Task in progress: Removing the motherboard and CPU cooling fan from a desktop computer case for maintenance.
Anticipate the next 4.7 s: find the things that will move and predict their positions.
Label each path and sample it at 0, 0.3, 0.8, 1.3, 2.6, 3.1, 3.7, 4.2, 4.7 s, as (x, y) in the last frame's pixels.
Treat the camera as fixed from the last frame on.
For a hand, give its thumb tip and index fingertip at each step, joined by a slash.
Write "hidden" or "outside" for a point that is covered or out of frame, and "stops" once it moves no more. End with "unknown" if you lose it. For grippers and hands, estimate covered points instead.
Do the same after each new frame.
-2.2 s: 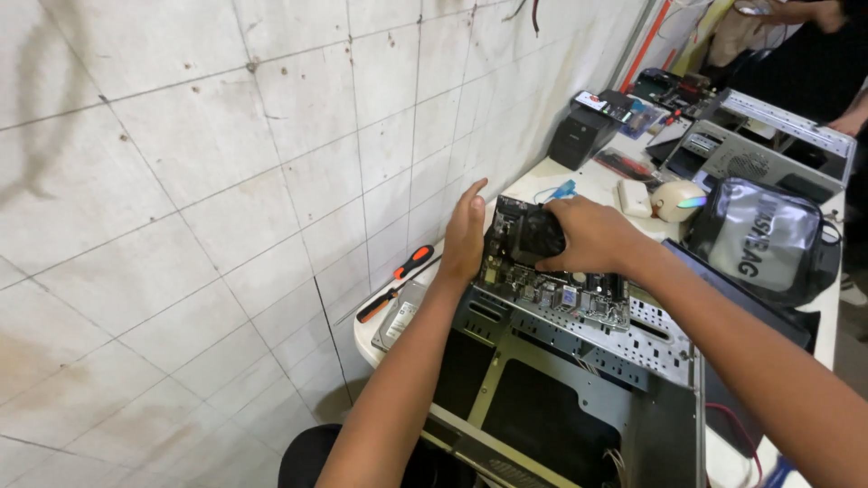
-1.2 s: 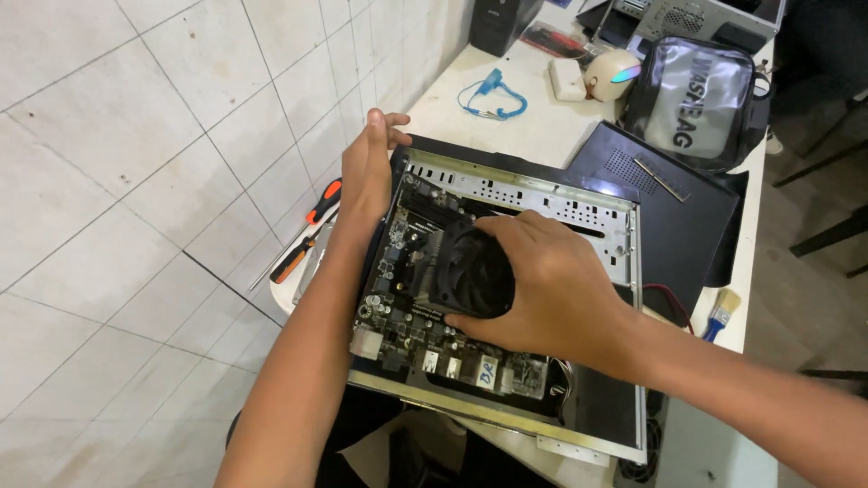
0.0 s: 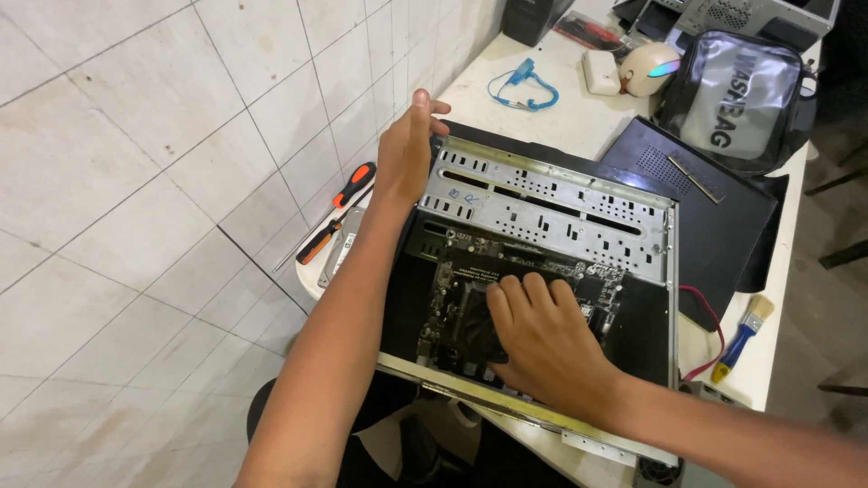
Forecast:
black motherboard with CPU cooling fan: (513, 312) (498, 327) (498, 332) (509, 331) (500, 335) (501, 331) (500, 333) (514, 339) (515, 339)
left hand: (416, 95)/(454, 114) (419, 92)/(456, 115) (441, 96)/(462, 118) (631, 332)/(610, 334) (494, 334)/(514, 304) (493, 342)/(519, 296) (491, 321)/(501, 299) (512, 328)/(524, 312) (528, 352)/(527, 335)
right hand: (489, 363)/(503, 295) (478, 364)/(487, 298) (475, 350)/(486, 289) (580, 328)/(585, 331) (601, 401)/(578, 391) (612, 385)/(615, 397) (618, 390)/(612, 401) (612, 396)/(607, 404) (604, 413)/(620, 400)

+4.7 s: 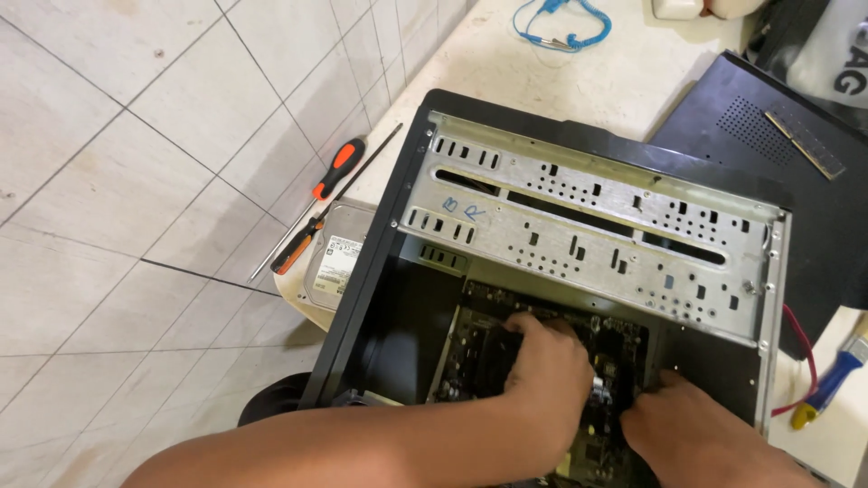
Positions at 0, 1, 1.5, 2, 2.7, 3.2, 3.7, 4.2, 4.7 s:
left hand: (553, 404)/(554, 372) (560, 385)/(568, 336) (578, 398)/(589, 328) (562, 422)/(562, 357) (558, 393)/(553, 357) (551, 384)/(565, 315) (567, 400)/(560, 329) (550, 368)/(548, 331) (550, 378)/(557, 347)
right hand: (646, 474)/(670, 467) (653, 467)/(665, 462) (660, 443)/(664, 444) (665, 451)/(665, 450) (663, 445)/(672, 455) (656, 474)/(674, 463) (655, 476)/(673, 475) (660, 483)/(678, 480) (655, 474)/(677, 479)

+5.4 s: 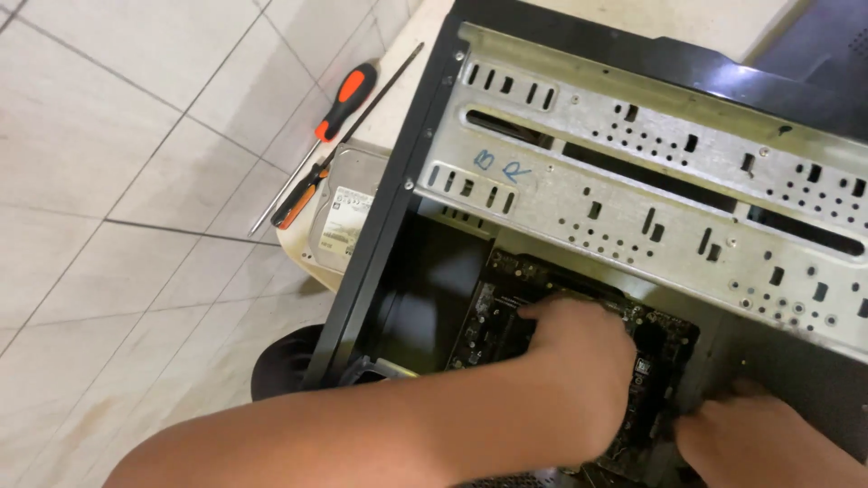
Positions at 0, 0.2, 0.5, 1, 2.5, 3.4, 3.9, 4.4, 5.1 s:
left hand: (584, 416)/(597, 358) (586, 414)/(599, 356) (586, 424)/(595, 373) (569, 383)/(578, 346) (632, 424)/(640, 429) (271, 333)/(284, 326) (274, 254)/(289, 225) (329, 439)/(403, 379) (372, 344)/(428, 305)
right hand: (676, 486)/(716, 475) (683, 477)/(721, 471) outside/(726, 473) (647, 402)/(690, 430) outside (786, 342)/(793, 298) (771, 324)/(778, 299) (752, 369)/(747, 358) (765, 384)/(740, 371)

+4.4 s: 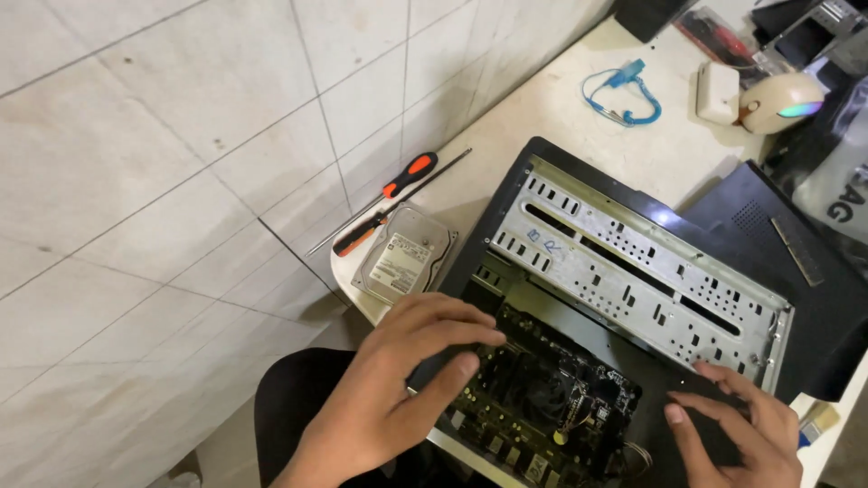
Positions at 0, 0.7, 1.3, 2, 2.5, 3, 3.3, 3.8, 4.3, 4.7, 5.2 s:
left hand: (477, 355)/(508, 337) (454, 333)/(492, 314) (462, 339)/(487, 319) (472, 338)/(485, 323) (476, 336)/(487, 323) (476, 336)/(486, 323) (478, 336)/(485, 325) (478, 338)/(484, 324) (478, 337)/(484, 325) (471, 324)/(479, 317) (465, 347)/(484, 331)
right hand: (676, 394)/(672, 390) (683, 402)/(669, 396) (678, 407)/(667, 396) (679, 411)/(667, 402) (677, 412)/(667, 404) (678, 411)/(668, 403) (707, 401)/(686, 402) (711, 404)/(686, 399) (734, 409)/(710, 426) (725, 414)/(717, 405) outside

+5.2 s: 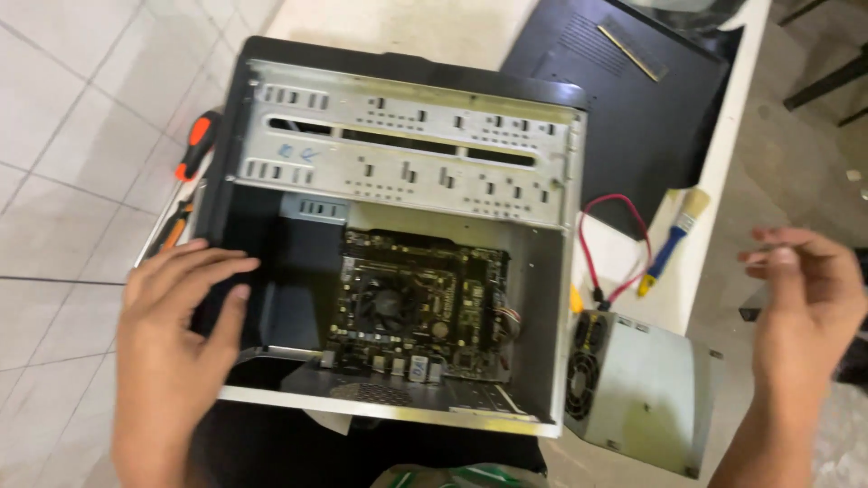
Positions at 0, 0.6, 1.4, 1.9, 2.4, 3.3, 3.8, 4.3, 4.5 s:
black motherboard with CPU cooling fan: (418, 306) (418, 306) (418, 306) (418, 306) (423, 299) (418, 282) (414, 283) stops
left hand: (238, 287)/(252, 263) (242, 284)/(252, 266) (255, 282)/(260, 265) (238, 274)/(255, 248) (236, 277)/(256, 251) (233, 274)/(253, 251) (243, 279)/(261, 256) stops
right hand: (780, 248)/(775, 236) (629, 355)/(654, 309) (787, 382)/(706, 372) (413, 343)/(404, 262) (426, 348)/(412, 269) (417, 321)/(413, 239) (403, 321)/(410, 237) (395, 321)/(394, 239) (400, 322)/(395, 236)

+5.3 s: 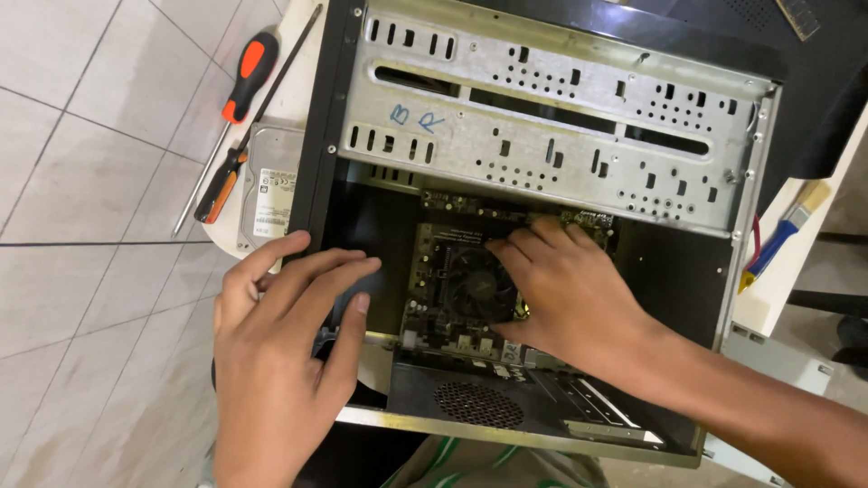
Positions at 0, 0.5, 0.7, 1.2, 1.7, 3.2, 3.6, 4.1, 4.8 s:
black motherboard with CPU cooling fan: (507, 282) (504, 288) (504, 288) (504, 288) (509, 284) (492, 288) (483, 315) (479, 293) (515, 359)
left hand: (358, 294)/(374, 265) (355, 296)/(375, 273) (358, 292)/(375, 270) (448, 311)/(546, 261) (481, 322)/(509, 272) (464, 316)/(470, 241) (465, 340)/(481, 235) (444, 307)/(480, 215) (533, 347)/(515, 326)
right hand: (498, 334)/(496, 242) (738, 291)/(707, 264) (702, 309)/(675, 310) (662, 302)/(639, 303) (657, 296)/(637, 305) (656, 300)/(639, 295) (777, 319)/(684, 266) (726, 314)/(667, 271) (709, 312)/(664, 279)

